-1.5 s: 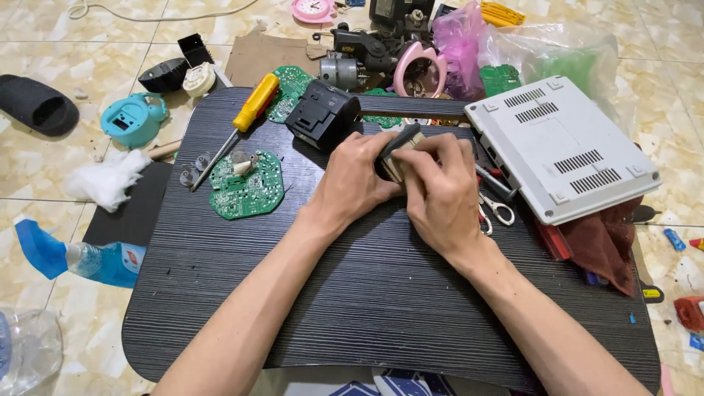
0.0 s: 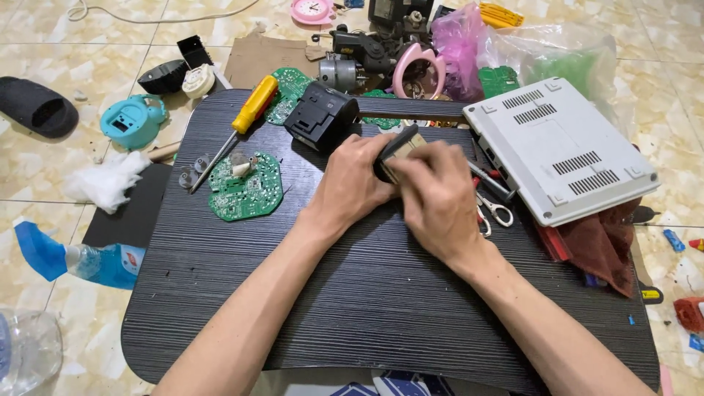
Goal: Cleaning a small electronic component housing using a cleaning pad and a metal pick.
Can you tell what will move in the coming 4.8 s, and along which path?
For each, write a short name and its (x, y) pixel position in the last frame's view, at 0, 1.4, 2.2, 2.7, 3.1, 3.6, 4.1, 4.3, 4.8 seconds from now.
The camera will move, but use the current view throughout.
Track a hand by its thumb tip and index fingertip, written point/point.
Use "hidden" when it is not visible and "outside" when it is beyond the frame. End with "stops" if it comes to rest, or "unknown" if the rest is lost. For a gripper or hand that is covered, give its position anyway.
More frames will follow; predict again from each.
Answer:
black and beige component housing: (397, 152) (388, 149) (383, 157) (380, 163) (385, 162) (386, 161) (386, 154) (393, 159) (392, 165)
left hand: (411, 183)/(400, 136) (399, 180)/(368, 125) (409, 186)/(368, 118) (404, 193)/(369, 141) (408, 193)/(383, 149) (408, 189)/(372, 114) (393, 191)/(384, 123) (381, 194)/(393, 123) (405, 207)/(381, 121)
right hand: (399, 166)/(388, 166) (428, 151)/(435, 141) (415, 164)/(410, 151) (417, 167)/(412, 162) (410, 160)/(404, 150) (414, 162)/(409, 150) (411, 164)/(412, 154) (432, 156)/(419, 150) (417, 158)/(410, 153)

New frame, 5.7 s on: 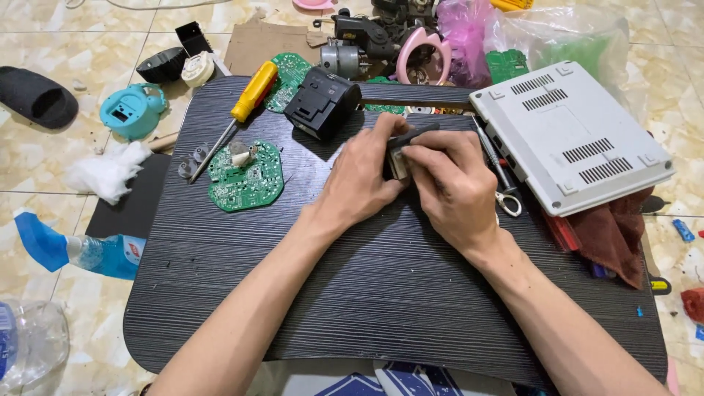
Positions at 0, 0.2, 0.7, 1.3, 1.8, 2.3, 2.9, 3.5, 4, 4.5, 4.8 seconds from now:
left hand: (404, 175)/(405, 130) (408, 179)/(411, 129) (414, 180)/(416, 128) (416, 181)/(413, 131) (418, 181)/(411, 130) (417, 180)/(411, 130) (399, 174)/(412, 127) (410, 178)/(409, 130) (419, 179)/(408, 131) stops

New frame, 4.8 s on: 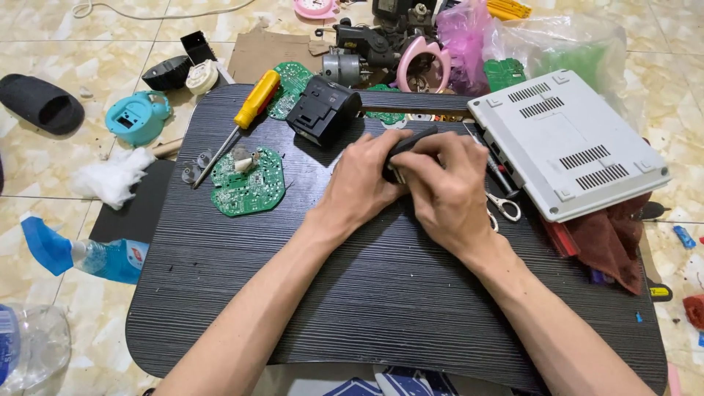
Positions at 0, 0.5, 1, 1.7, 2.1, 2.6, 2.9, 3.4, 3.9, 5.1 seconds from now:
right hand: (401, 159)/(392, 159) (404, 159)/(400, 156) (405, 157)/(400, 155) (400, 160)/(395, 161) (412, 152)/(407, 151) (399, 160)/(394, 162) (407, 157)/(401, 156) (413, 150)/(408, 152) (395, 161)/(392, 163) (400, 159)/(394, 162)

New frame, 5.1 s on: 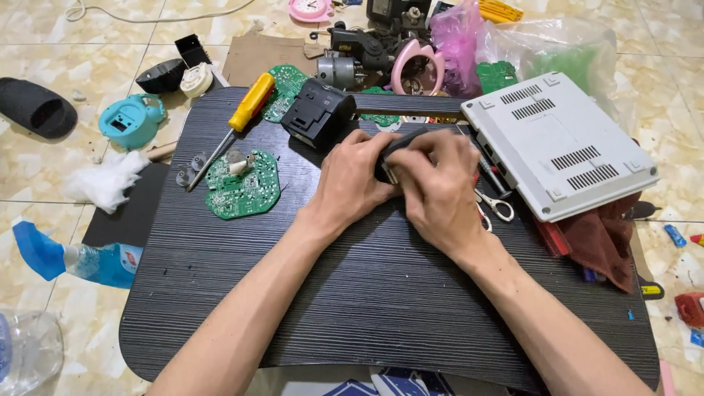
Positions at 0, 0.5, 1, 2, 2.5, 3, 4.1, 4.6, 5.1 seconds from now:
right hand: (395, 160)/(389, 163) (395, 159)/(389, 160) (407, 149)/(401, 152) (395, 160)/(392, 160) (405, 150)/(398, 152) (391, 162)/(386, 163) (393, 158)/(387, 163) (404, 150)/(399, 151) (398, 155)/(392, 160)

